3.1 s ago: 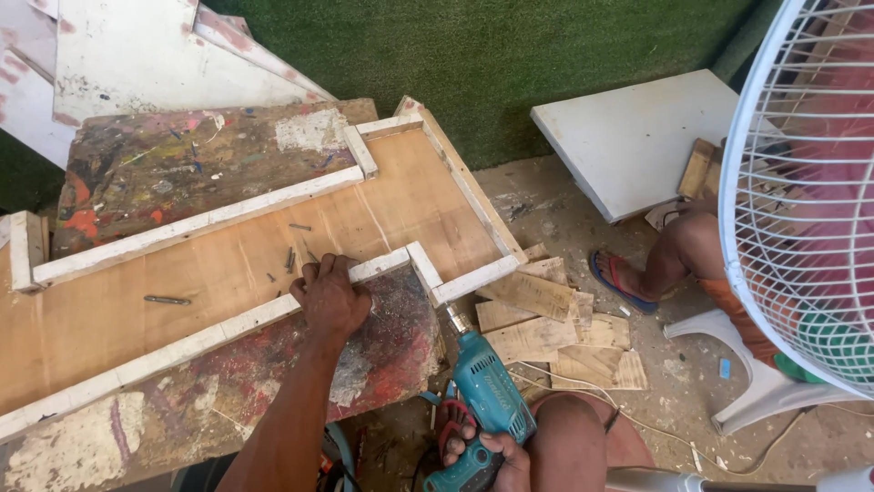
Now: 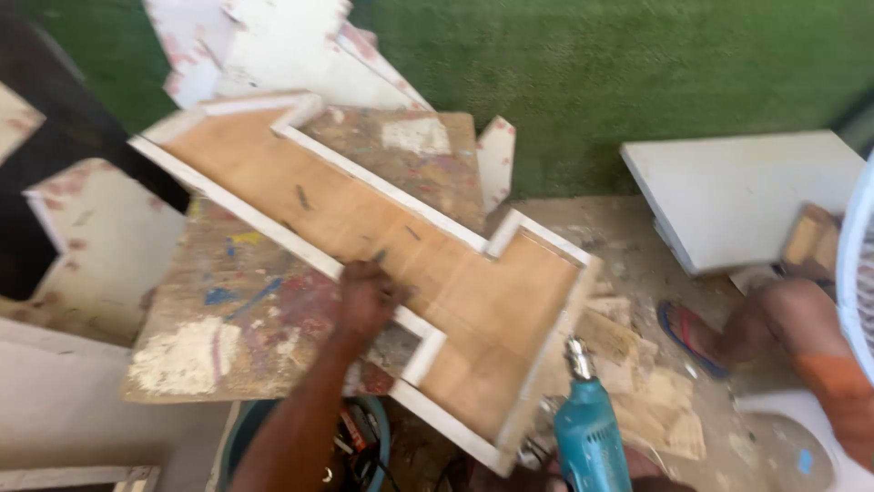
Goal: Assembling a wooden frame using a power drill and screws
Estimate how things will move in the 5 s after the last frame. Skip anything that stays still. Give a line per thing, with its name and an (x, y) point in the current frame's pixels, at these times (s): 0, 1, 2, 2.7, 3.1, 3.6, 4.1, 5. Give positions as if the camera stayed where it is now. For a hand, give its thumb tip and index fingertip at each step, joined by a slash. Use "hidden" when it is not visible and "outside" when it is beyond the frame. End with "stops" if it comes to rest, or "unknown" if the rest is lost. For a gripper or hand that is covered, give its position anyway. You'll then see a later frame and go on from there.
wooden frame shaped like a number 1: (376, 239) (310, 195) stops
teal corded power drill: (590, 437) (549, 442) (530, 483) (529, 486) (521, 480) (507, 472) (503, 466) (514, 464)
left hand: (409, 294)/(395, 295) (333, 412)/(349, 407) (385, 364)/(397, 379) (387, 365)/(396, 379) (387, 364)/(392, 379) (392, 367)/(396, 381) (389, 363)/(397, 378) (399, 363)/(405, 384)
right hand: (627, 433)/(603, 452) outside/(528, 466) outside outside outside outside outside outside/(501, 485)

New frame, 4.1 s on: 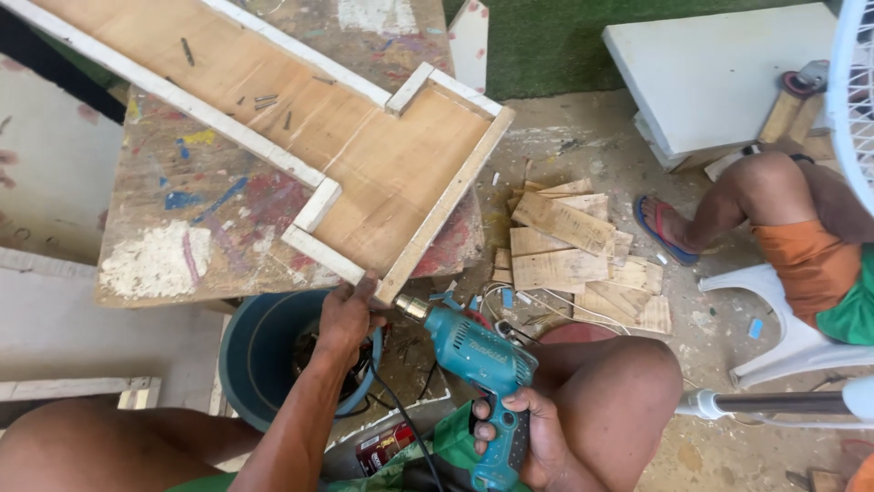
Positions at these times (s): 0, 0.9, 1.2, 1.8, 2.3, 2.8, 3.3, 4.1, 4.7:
wooden frame shaped like a number 1: (270, 107) (270, 107) (266, 106) (204, 140) (197, 152) (209, 132) stops
teal corded power drill: (482, 359) (492, 358) (493, 355) (522, 325) (513, 317) (498, 313) (490, 309) stops
left hand: (369, 274)/(378, 290) (379, 274)/(386, 296) (371, 272)/(382, 291) (224, 320)/(239, 332) (285, 301)/(261, 282) (398, 242)/(393, 199) (402, 235)/(393, 199) (401, 234)/(392, 198) (401, 234)/(391, 211)
right hand: (510, 399)/(481, 400) (523, 400)/(481, 378) (527, 400)/(483, 369) (542, 374)/(510, 343) (523, 359)/(494, 337) (509, 361)/(479, 343) (502, 355)/(474, 338) stops

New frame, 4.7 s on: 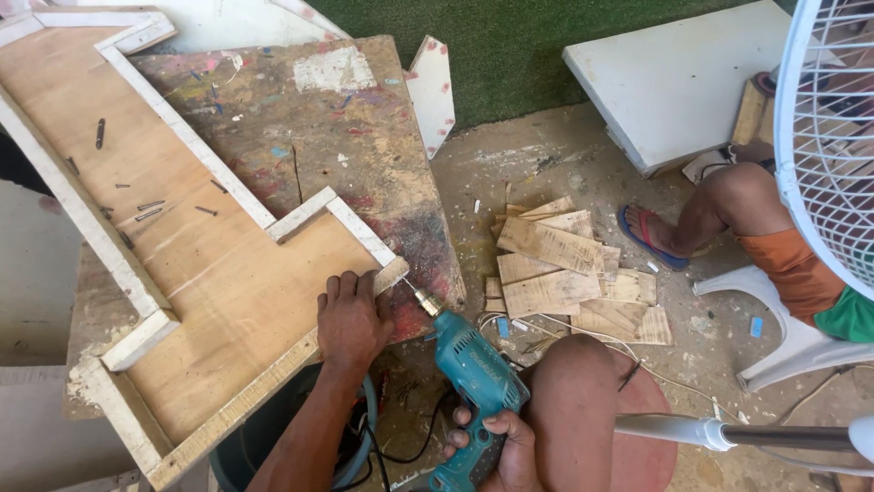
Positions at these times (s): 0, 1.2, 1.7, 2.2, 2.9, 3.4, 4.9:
teal corded power drill: (479, 369) (482, 353) (484, 352) (486, 352) (365, 318) (364, 313) (355, 294)
left hand: (381, 299)/(369, 275) (394, 295)/(378, 274) (396, 299)/(385, 272) (366, 334)/(330, 297) (262, 402)/(258, 353) (261, 411)/(257, 354) (285, 404)/(266, 355)
right hand: (492, 422)/(466, 404) (492, 405)/(464, 374) unknown

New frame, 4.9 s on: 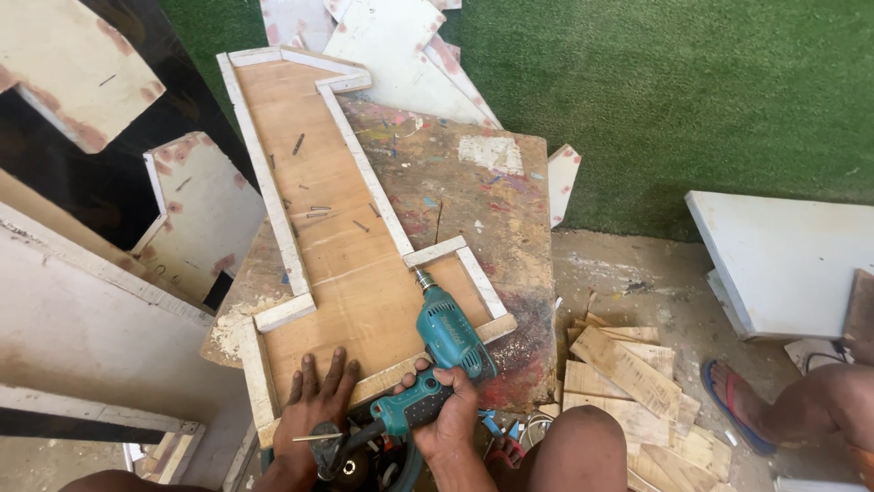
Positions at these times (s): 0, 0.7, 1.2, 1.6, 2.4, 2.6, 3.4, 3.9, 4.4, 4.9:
wooden frame shaped like a number 1: (330, 216) (330, 216) (330, 216) (330, 216) (344, 219) stops
teal corded power drill: (452, 339) (446, 322) (447, 330) (464, 363) (419, 400) (410, 404) (402, 395) (402, 394) (395, 387) (388, 379)
left hand: (348, 414)/(350, 364) (367, 405)/(352, 359) (357, 399)/(350, 358) (344, 396)/(356, 358) (319, 334)/(301, 304) (327, 328)/(319, 303) stops
right hand: (441, 375)/(431, 356) (434, 355)/(430, 343) (441, 358)/(430, 351) (462, 405)/(444, 374) (419, 456)/(396, 416) (406, 461)/(376, 434) (397, 450)/(370, 430) (397, 451)/(373, 432) (386, 440)/(364, 429) (376, 431)/(361, 410)

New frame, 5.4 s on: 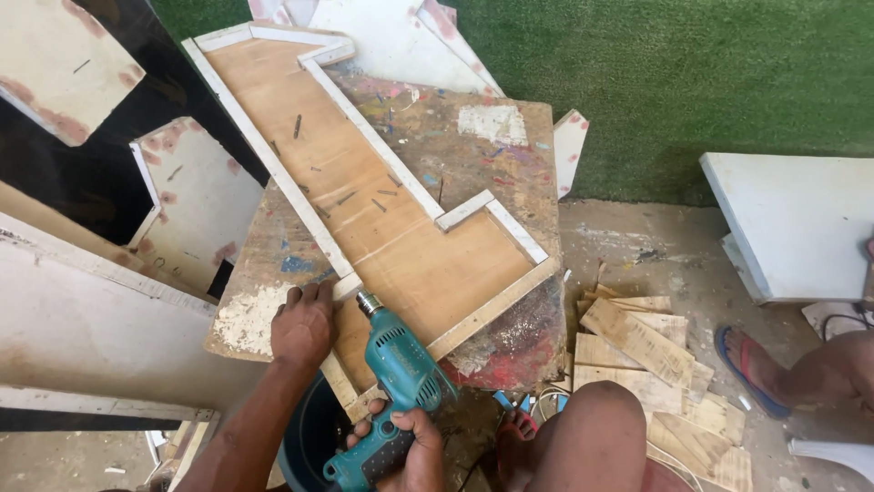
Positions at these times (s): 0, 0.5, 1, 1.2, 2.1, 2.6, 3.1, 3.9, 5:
wooden frame shaped like a number 1: (355, 197) (355, 197) (355, 197) (355, 197) (334, 180) (329, 180) (337, 210) (401, 254) (339, 232)
teal corded power drill: (406, 366) (442, 388) (570, 383) (592, 390) (615, 392) (608, 385) (598, 388) (664, 420) (638, 398)
left hand: (333, 306)/(324, 284) (327, 302)/(321, 279) (337, 297)/(321, 286) (336, 300)/(320, 289) (321, 270)/(294, 271) (313, 282)/(287, 261) (323, 305)/(299, 288) (320, 387)/(313, 356) (381, 388)/(364, 342)
right hand: (399, 419)/(378, 402) (441, 449)/(410, 425) (554, 426)/(542, 384) (577, 427)/(562, 386) (598, 426)/(581, 394) (589, 421)/(571, 390) (583, 420)/(567, 386) (639, 449)/(624, 418) (628, 434)/(615, 392)

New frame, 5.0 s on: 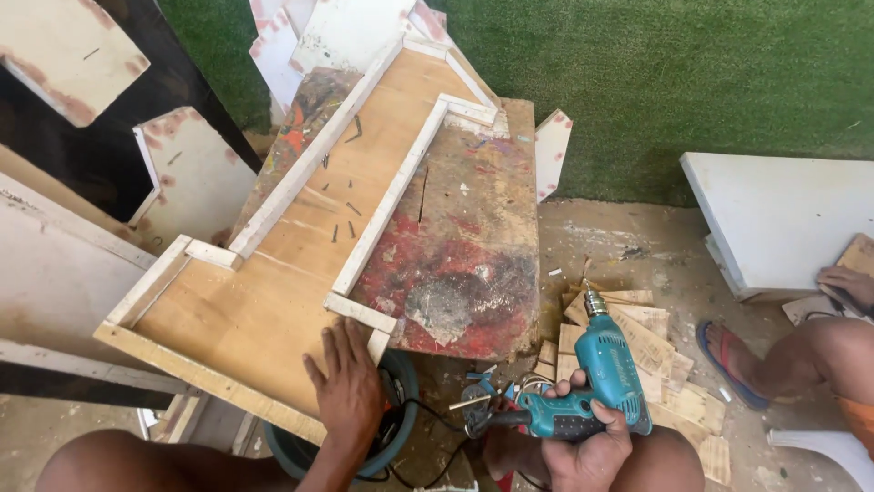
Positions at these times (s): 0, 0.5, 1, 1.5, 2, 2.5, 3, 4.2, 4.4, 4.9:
wooden frame shaped like a number 1: (328, 219) (373, 235) (384, 212) (381, 192) (388, 197) (396, 191) stops
teal corded power drill: (610, 374) (613, 384) (582, 380) (481, 354) (409, 321) (403, 314) (406, 312) (397, 303) stops
left hand: (368, 370)/(351, 325) (356, 427)/(359, 381) (250, 351)/(270, 303) (238, 333)/(239, 286) (250, 309)/(217, 288) (253, 310)/(219, 286) (255, 306)/(221, 281) (262, 312)/(229, 317) stops
right hand: (600, 407)/(590, 370) (599, 421)/(588, 384) (567, 425)/(550, 390) (481, 425)/(472, 369) (447, 350)/(414, 344) (443, 336)/(411, 336) (444, 329)/(412, 330) (435, 315)/(406, 321) stops

